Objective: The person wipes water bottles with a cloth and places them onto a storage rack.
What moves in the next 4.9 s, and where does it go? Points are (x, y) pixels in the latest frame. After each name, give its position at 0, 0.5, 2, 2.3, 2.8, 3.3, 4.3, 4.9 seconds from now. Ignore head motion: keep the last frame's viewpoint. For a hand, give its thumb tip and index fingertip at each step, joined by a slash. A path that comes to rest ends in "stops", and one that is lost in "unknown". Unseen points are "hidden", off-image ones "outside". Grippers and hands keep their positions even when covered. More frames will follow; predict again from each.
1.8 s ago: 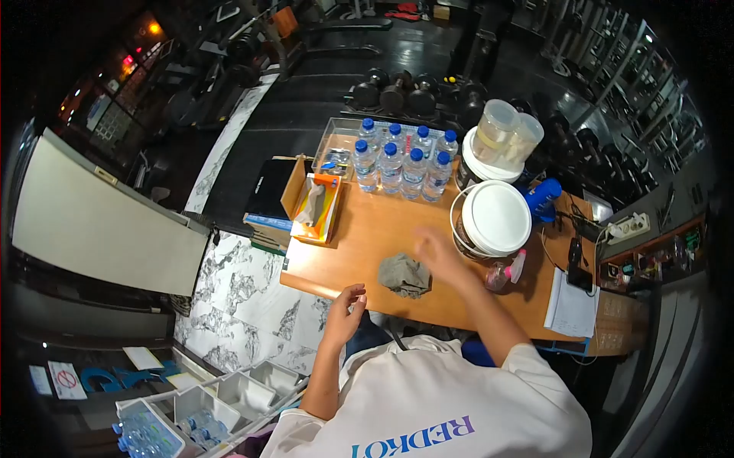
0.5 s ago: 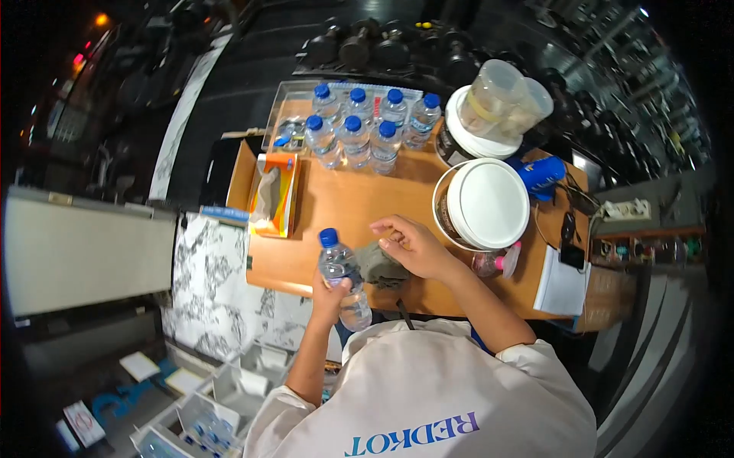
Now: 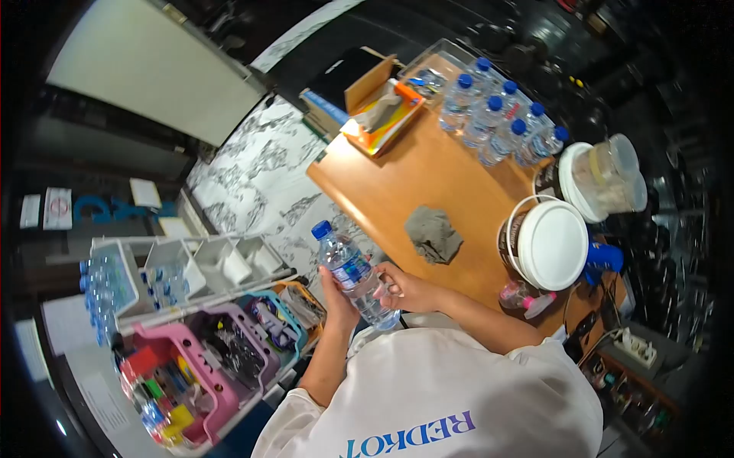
clear water bottle with blue cap: (356, 277) (320, 307) (272, 329) (263, 335) (256, 342) (242, 348) (257, 347) (249, 327)
gray cloth: (432, 235) (432, 235) (283, 288) (260, 358) (261, 355) (257, 323) (310, 358) (281, 340)
left hand: (321, 262)/(352, 251) (279, 304)/(333, 281) (237, 332)/(267, 310) (229, 338)/(258, 314) (222, 349)/(251, 322) (210, 359)/(235, 325) (220, 354)/(246, 325) (227, 343)/(255, 312)
right hand: (379, 301)/(372, 272) (338, 308)/(329, 298) (296, 333)/(275, 252) (256, 416)/(223, 365) (272, 415)/(207, 329) (271, 361)/(261, 362) (298, 370)/(283, 351) (303, 391)/(287, 377)

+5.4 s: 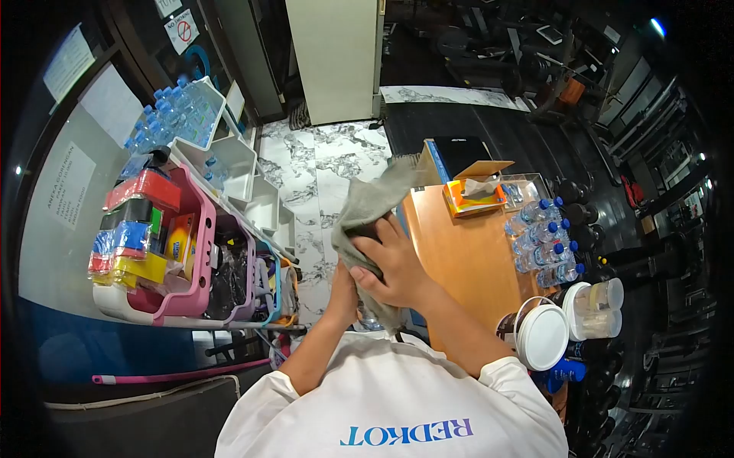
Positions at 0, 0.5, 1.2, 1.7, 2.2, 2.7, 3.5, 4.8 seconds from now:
clear water bottle with blue cap: (372, 311) (333, 238) (327, 193) (348, 221) (329, 225) (352, 234) (332, 234) (323, 215)
gray cloth: (367, 215) (383, 279) (343, 225) (413, 227) (347, 269) (395, 191) (364, 283) (381, 234)
left hand: (337, 244)/(365, 239) (299, 225)/(344, 224) (335, 212)/(351, 206) (326, 205)/(360, 202) (315, 225)/(339, 216) (318, 211)/(359, 208) (291, 220)/(342, 213) (298, 224)/(311, 200)
right hand: (356, 270)/(357, 241) (393, 291)/(392, 271) (359, 295)/(352, 283) (419, 233)/(421, 208) (374, 299)/(366, 282) (409, 200)/(401, 174) (377, 281)/(373, 259) (382, 266)/(383, 238)

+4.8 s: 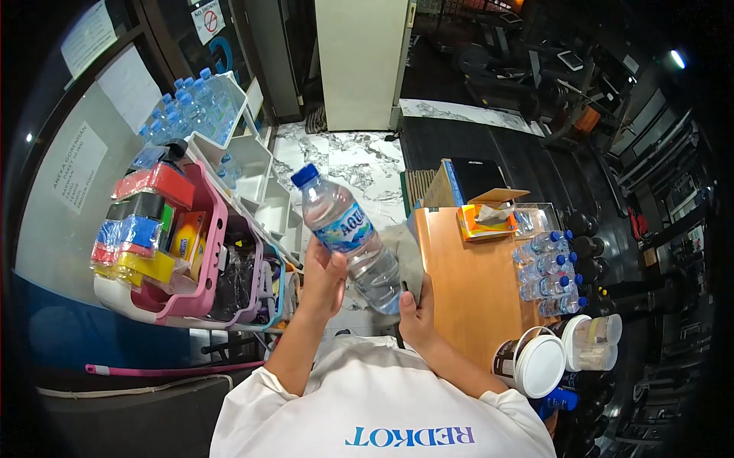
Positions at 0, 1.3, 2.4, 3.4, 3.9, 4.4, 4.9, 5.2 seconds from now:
clear water bottle with blue cap: (350, 238) (344, 253) (355, 240) (340, 252) (362, 311) (363, 306) (367, 289) (359, 272)
gray cloth: (404, 261) (435, 262) (414, 284) (365, 304) (372, 219) (369, 241) (371, 242) (407, 258)
left hand: (325, 247)/(337, 220) (305, 238)/(345, 232) (331, 243)/(346, 226) (317, 241)/(344, 233) (342, 260)/(375, 260) (349, 263)/(370, 258) (341, 279)/(381, 279) (347, 275)/(375, 269)
right hand: (402, 294)/(404, 265) (473, 249)/(437, 229) (432, 290)/(413, 263) (382, 338)/(366, 320) (359, 278)/(354, 258) (367, 280)/(363, 257) (379, 278)/(381, 256) (414, 267)/(412, 242)

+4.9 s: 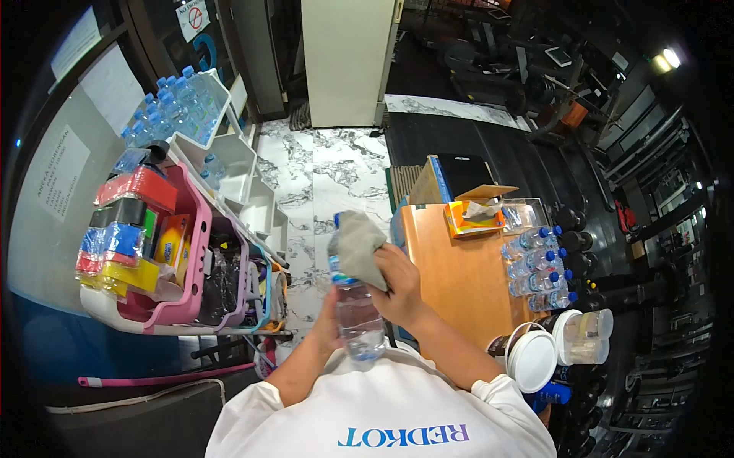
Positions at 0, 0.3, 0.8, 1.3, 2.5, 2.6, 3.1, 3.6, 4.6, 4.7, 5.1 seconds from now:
clear water bottle with blue cap: (356, 292) (348, 275) (346, 288) (341, 282) (324, 229) (323, 237) (334, 275) (319, 218) (310, 223) (314, 228) (354, 264)
gray cloth: (359, 245) (398, 261) (357, 243) (364, 203) (320, 250) (323, 263) (351, 225) (322, 267) (340, 259) (351, 253) (370, 314)
left hand: (329, 283)/(370, 281) (335, 280)/(364, 272) (319, 254)/(356, 257) (320, 264)/(354, 269) (302, 254)/(330, 256) (304, 255)/(331, 258) (310, 251)/(349, 262) (310, 251)/(332, 251) (300, 228)/(339, 225) (297, 232)/(331, 219) (323, 251)/(355, 236)
right hand: (368, 281)/(370, 260) (404, 271)/(402, 245) (363, 279)/(351, 259) (354, 250)/(347, 233) (316, 285)/(313, 281) (321, 294)/(318, 292) (347, 260)/(346, 218) (359, 287)/(346, 296) (349, 292)/(348, 268) (359, 268)/(357, 250) (360, 259)/(339, 263)

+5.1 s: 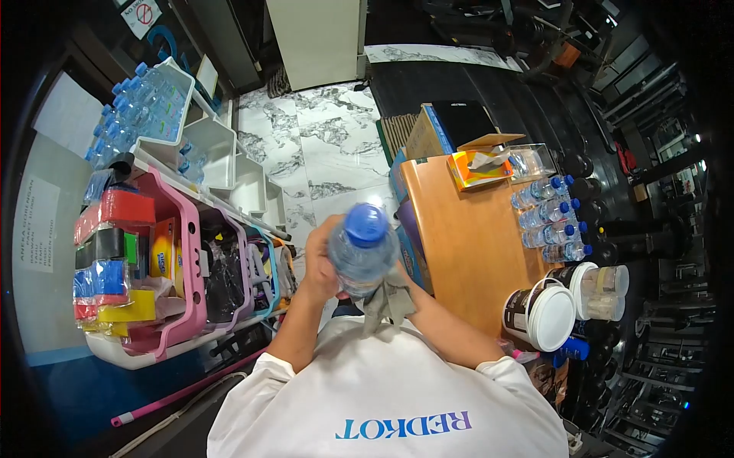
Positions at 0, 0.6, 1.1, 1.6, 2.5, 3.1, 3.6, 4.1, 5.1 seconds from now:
clear water bottle with blue cap: (364, 254) (320, 235) (324, 230) (318, 240) (377, 275) (389, 270) (385, 264) (364, 250) (377, 247)
gray cloth: (388, 300) (381, 256) (386, 256) (366, 263) (384, 195) (413, 241) (402, 222) (434, 253) (413, 269)
left hand: (325, 248)/(359, 217) (273, 232)/(324, 210) (281, 208)/(332, 206) (279, 227)/(323, 220) (371, 278)/(374, 255) (406, 286)/(379, 259) (394, 275)/(376, 235) (358, 256)/(360, 229) (344, 243)/(384, 218)
right hand: (368, 240)/(344, 247) (392, 244)/(383, 234) (385, 263)/(397, 238) (371, 282)/(377, 261) (397, 244)/(388, 217) (409, 244)/(420, 232) (420, 252)/(413, 223) (458, 247)/(436, 215) (402, 286)/(406, 251)

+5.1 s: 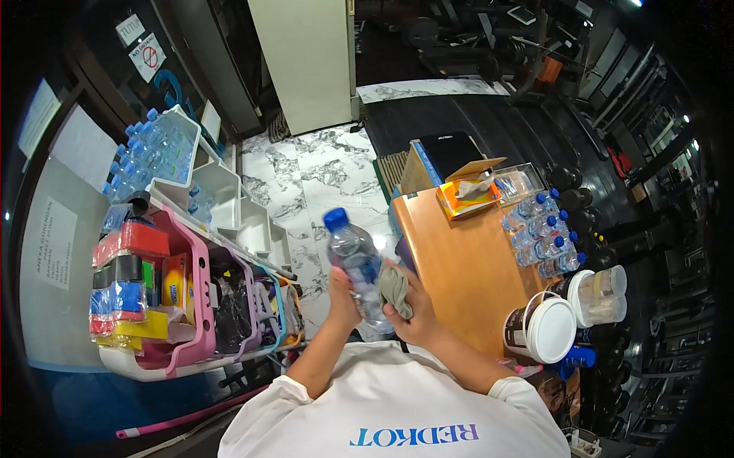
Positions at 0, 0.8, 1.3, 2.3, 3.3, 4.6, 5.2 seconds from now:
clear water bottle with blue cap: (361, 271) (305, 268) (298, 281) (304, 261) (302, 229) (397, 235) (420, 226)
gray cloth: (395, 289) (352, 295) (300, 264) (332, 221) (355, 252) (460, 237) (475, 224)
left hand: (331, 268)/(368, 247) (264, 261)/(306, 246) (264, 263)/(305, 243) (260, 253)/(303, 239) (259, 234)/(300, 208) (392, 232)/(383, 217) (400, 210)/(409, 209)
right hand: (385, 304)/(387, 273) (346, 301)/(355, 280) (300, 289)/(302, 256) (326, 246)/(320, 221) (350, 267)/(350, 241) (461, 240)/(465, 232) (431, 255)/(429, 224)

